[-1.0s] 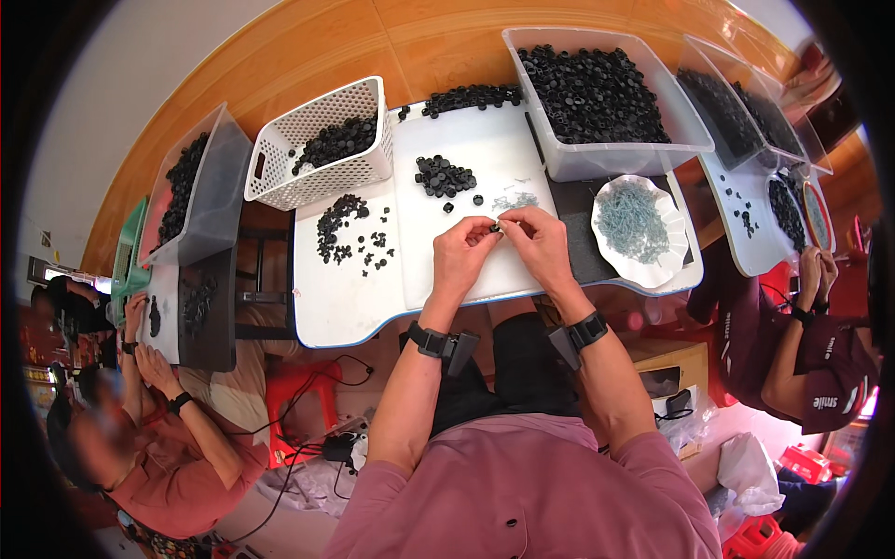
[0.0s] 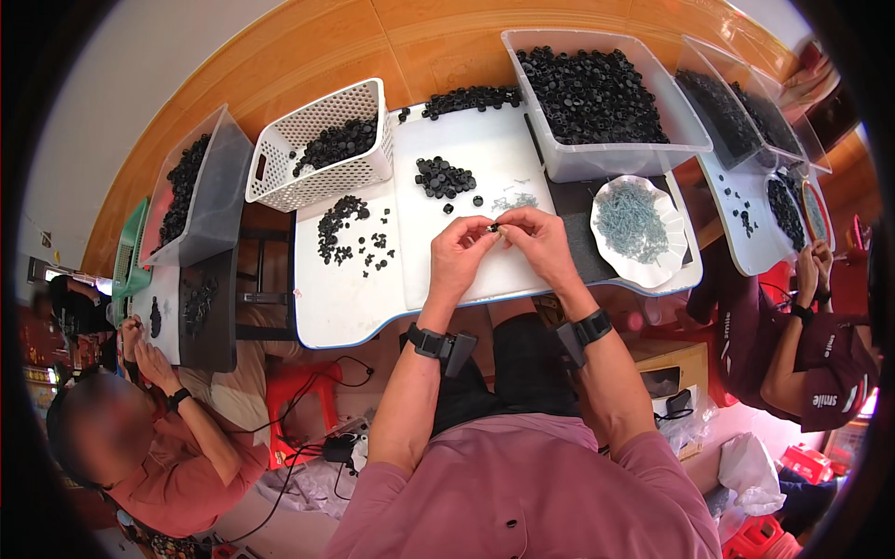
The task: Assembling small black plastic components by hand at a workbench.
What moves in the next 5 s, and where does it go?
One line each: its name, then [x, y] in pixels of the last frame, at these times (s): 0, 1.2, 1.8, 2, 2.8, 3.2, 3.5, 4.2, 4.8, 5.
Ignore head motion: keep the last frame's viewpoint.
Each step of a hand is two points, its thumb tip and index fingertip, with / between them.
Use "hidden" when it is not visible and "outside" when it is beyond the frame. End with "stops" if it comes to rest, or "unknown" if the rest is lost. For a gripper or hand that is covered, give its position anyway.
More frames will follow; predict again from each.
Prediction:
small black plastic wheel: [447, 208] [506, 219] [493, 227] stops

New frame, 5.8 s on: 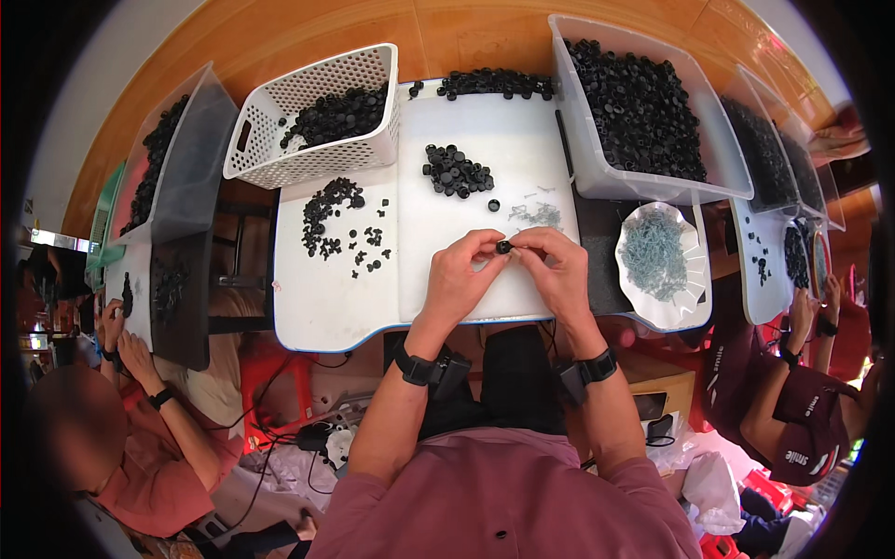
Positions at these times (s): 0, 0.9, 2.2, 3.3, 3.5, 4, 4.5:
small black plastic wheel: [502, 247] [501, 247] [496, 242] [486, 227] hidden hidden hidden
left hand: [506, 256]/[499, 237] [506, 254]/[499, 235] [499, 248]/[498, 232] [486, 234]/[484, 221] [425, 170]/[418, 158] [438, 195]/[437, 179] [446, 202]/[440, 187]
right hand: [518, 249]/[515, 239] [518, 246]/[516, 239] [510, 253]/[506, 241] [523, 233]/[527, 228] [538, 224]/[541, 221] [538, 222]/[539, 214] [533, 224]/[532, 217]

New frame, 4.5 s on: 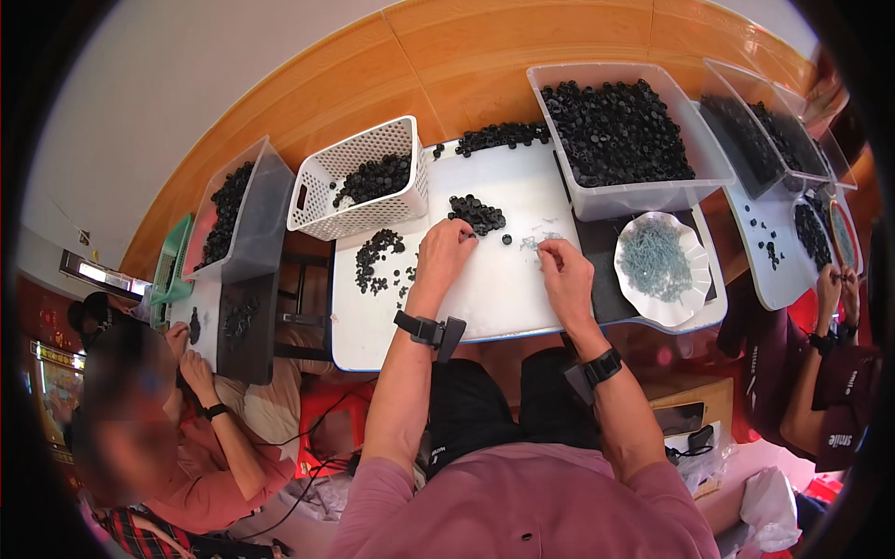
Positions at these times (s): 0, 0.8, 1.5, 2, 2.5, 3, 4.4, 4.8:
small black plastic wheel: [473, 235] [515, 263] stops
small black plastic wheel: [506, 239] [506, 239] [506, 239] [506, 239] [506, 239] [506, 239] [521, 261] [520, 263]
thin metal axle pin: [537, 249] [522, 264] [522, 266] [521, 265] [520, 262] hidden hidden hidden
left hand: [473, 243]/[468, 231] [515, 272]/[511, 259] [515, 268]/[511, 256] [517, 270]/[513, 259] stops
right hand: [545, 252]/[544, 246] [529, 266]/[528, 257] stops

